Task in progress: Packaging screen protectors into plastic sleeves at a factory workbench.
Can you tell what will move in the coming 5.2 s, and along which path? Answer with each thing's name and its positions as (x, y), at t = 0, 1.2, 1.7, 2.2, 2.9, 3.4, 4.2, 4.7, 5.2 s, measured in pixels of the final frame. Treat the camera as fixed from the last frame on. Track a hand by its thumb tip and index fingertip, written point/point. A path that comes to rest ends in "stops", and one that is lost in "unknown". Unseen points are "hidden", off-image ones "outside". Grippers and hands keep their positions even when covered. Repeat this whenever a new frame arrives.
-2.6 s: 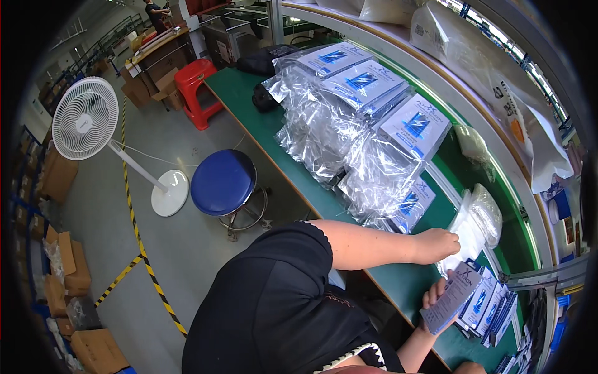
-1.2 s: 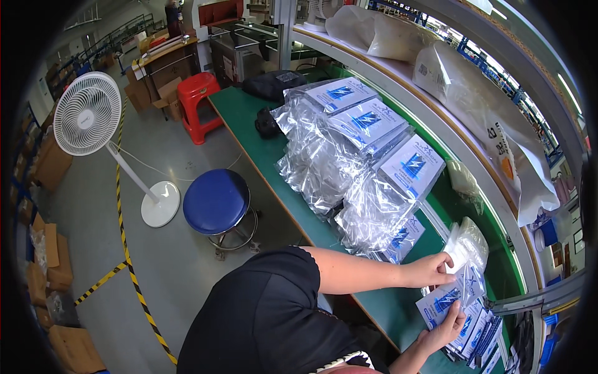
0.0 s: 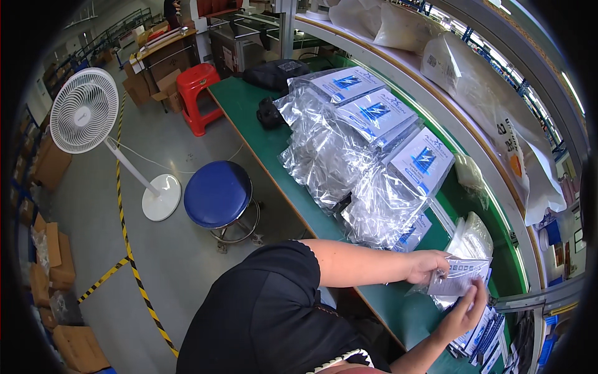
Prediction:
blue and white screen protector pack: (460, 277) (430, 238) (411, 229) stops
blue and white screen protector pack: (468, 320) (468, 320) (468, 320) (470, 315) (451, 326) (440, 303) (446, 305) (459, 286) (452, 306)
clear plastic sleeve: (455, 278) (427, 240) (408, 233) stops
clear plastic sleeve: hidden (454, 267) (454, 267) (454, 275) (456, 271) (458, 261) (461, 265) (465, 273) (450, 303)
left hand: (447, 276)/(463, 271) (415, 260)/(435, 240) (419, 269)/(434, 242) (429, 286)/(437, 287) (444, 279)/(447, 278) (446, 275)/(449, 272) (449, 283)/(451, 273) (453, 287)/(464, 283) (451, 288)/(447, 303)
right hand: (471, 290)/(479, 278) (428, 290)/(438, 282) (424, 291)/(424, 288) (461, 311)/(482, 307) (470, 320)/(454, 294) (451, 303)/(454, 285) (457, 311)/(450, 313) (448, 311)/(474, 297) (431, 300)/(440, 286)

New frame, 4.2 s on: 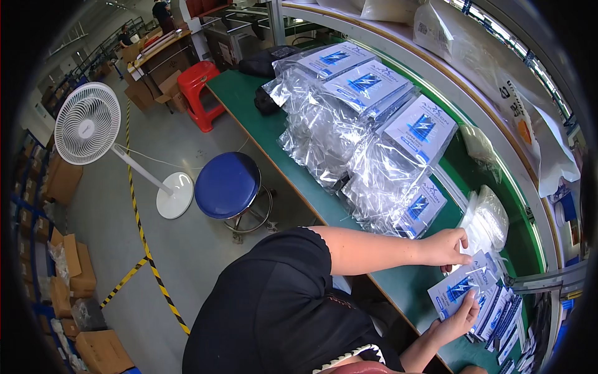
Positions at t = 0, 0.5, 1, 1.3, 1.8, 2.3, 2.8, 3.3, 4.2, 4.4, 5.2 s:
blue and white screen protector pack: (462, 287) (475, 266) (466, 289) (463, 272) (453, 221) (422, 201) stops
blue and white screen protector pack: (481, 304) (481, 304) (481, 304) (481, 304) (481, 304) (476, 295) (463, 313) (447, 287) (458, 275) (465, 256) (468, 280)
clear plastic sleeve: (476, 243) (480, 252) (464, 285) (459, 271) (451, 224) (419, 206) stops
clear plastic sleeve: hidden hidden hidden hidden (474, 259) (474, 259) (475, 257) (475, 251) (474, 234) (482, 232) (462, 280)
left hand: (464, 263)/(466, 252) (467, 268)/(479, 263) (465, 268)/(462, 285) (448, 266)/(465, 265) (438, 237)/(453, 216) (439, 266)/(452, 260) (457, 261)/(476, 253) (450, 254)/(468, 241) (470, 272)/(476, 258) (473, 253)/(482, 242) (458, 273)/(476, 269)
right hand: (472, 293)/(466, 296) (463, 294)/(490, 278) (443, 281)/(453, 266) (471, 320)/(481, 303) outside (462, 298)/(483, 295) (475, 309)/(471, 286) (459, 286)/(459, 266) (466, 284)/(464, 285) (447, 285)/(477, 270) (475, 288)/(495, 273)

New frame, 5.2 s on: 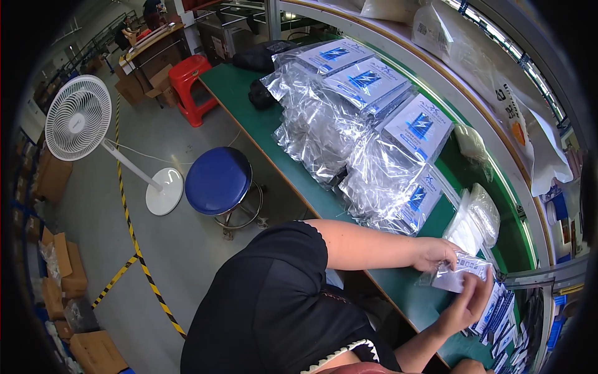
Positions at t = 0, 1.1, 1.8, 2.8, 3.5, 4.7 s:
blue and white screen protector pack: (462, 274) (419, 199) stops
blue and white screen protector pack: (469, 299) (469, 299) (471, 289) (447, 295) (453, 286) (461, 283)
clear plastic sleeve: (456, 274) (416, 203) stops
clear plastic sleeve: hidden (461, 248) (461, 245) (466, 240) (465, 240) (459, 286)
left hand: (452, 268)/(468, 264) (414, 232)/(425, 193) (440, 253)/(451, 254) (460, 253)/(459, 250) (451, 257)/(458, 256) (475, 262)/(473, 285)

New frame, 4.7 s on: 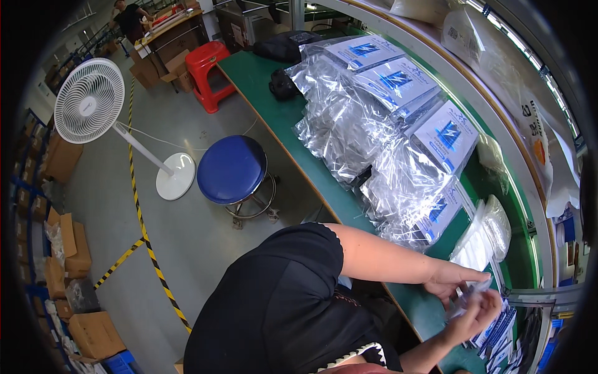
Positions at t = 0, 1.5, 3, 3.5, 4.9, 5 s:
blue and white screen protector pack: (469, 297) (448, 203) stops
blue and white screen protector pack: hidden (472, 304) (452, 297) (455, 290) (505, 294) (488, 319)
clear plastic sleeve: (466, 299) (441, 207) stops
clear plastic sleeve: hidden (471, 263) (476, 249) (479, 251) (499, 304) (493, 317)
left hand: (485, 277)/(480, 299) (438, 227)/(457, 202) (459, 254)/(462, 253) (460, 265)/(468, 264) (473, 294)/(478, 294) (478, 286)/(476, 293)
right hand: (478, 301)/(491, 292) (470, 306)/(482, 305) (463, 293)/(465, 276) (469, 288)/(470, 284) (497, 320)/(514, 314) (499, 327)/(510, 320)

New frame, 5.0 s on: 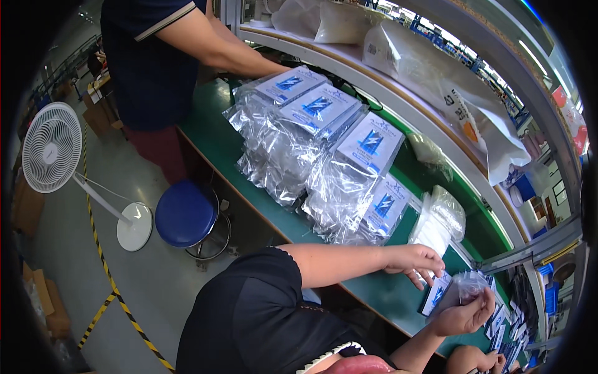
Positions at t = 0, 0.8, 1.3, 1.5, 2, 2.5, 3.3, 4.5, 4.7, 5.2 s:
blue and white screen protector pack: (462, 292) (439, 272) (438, 273) (438, 271) (435, 278) (410, 313) (404, 317) (300, 131) stops
clear plastic sleeve: (466, 289) (432, 270) (431, 271) (431, 269) (428, 276) (406, 309) (401, 313) (295, 137) stops
left hand: (440, 267)/(442, 274) (419, 265)/(437, 266) (417, 264)/(435, 263) (416, 262)/(434, 262) (411, 266)/(430, 271) (397, 292)/(416, 300) (395, 296)/(412, 306) (296, 152)/(292, 124) (321, 140)/(310, 111) (419, 237)/(415, 235)
right hand: (476, 295)/(486, 285) (470, 278)/(477, 269) (469, 278)/(465, 272) (467, 276)/(460, 273) (472, 309)/(464, 278) (443, 296)/(421, 284) (426, 288)/(415, 282) (418, 286)/(410, 282) (418, 285)/(411, 281) (440, 286)/(445, 281)

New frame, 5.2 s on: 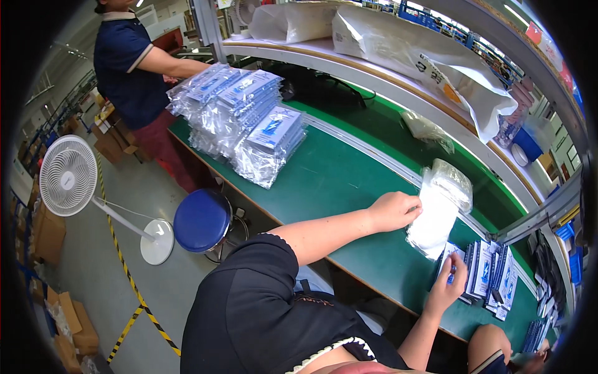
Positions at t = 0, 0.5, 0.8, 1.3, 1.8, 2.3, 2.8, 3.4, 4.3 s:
blue and white screen protector pack: (451, 266) (448, 266) (451, 267) (457, 260) (447, 275) (446, 275) (440, 278) (430, 253) (427, 258)
clear plastic sleeve: (434, 223) (433, 220) (434, 220) (437, 219) (436, 220) (436, 221) (437, 218) (439, 209) (436, 214)
left hand: (420, 211)/(416, 209) (415, 215)/(413, 214) (416, 215)/(414, 214) (415, 247)/(422, 245) (415, 245)/(423, 237) (417, 238)/(422, 236) (427, 229)/(434, 225) (430, 227)/(433, 224) (419, 215)/(424, 214)
right hand: (449, 262)/(454, 256) (439, 265)/(450, 256) (438, 268)/(451, 258) (446, 263)/(465, 255) (468, 273)/(457, 249) (468, 271)/(452, 246) (464, 263)/(434, 245) (439, 243)/(431, 227) (434, 251)/(440, 236)

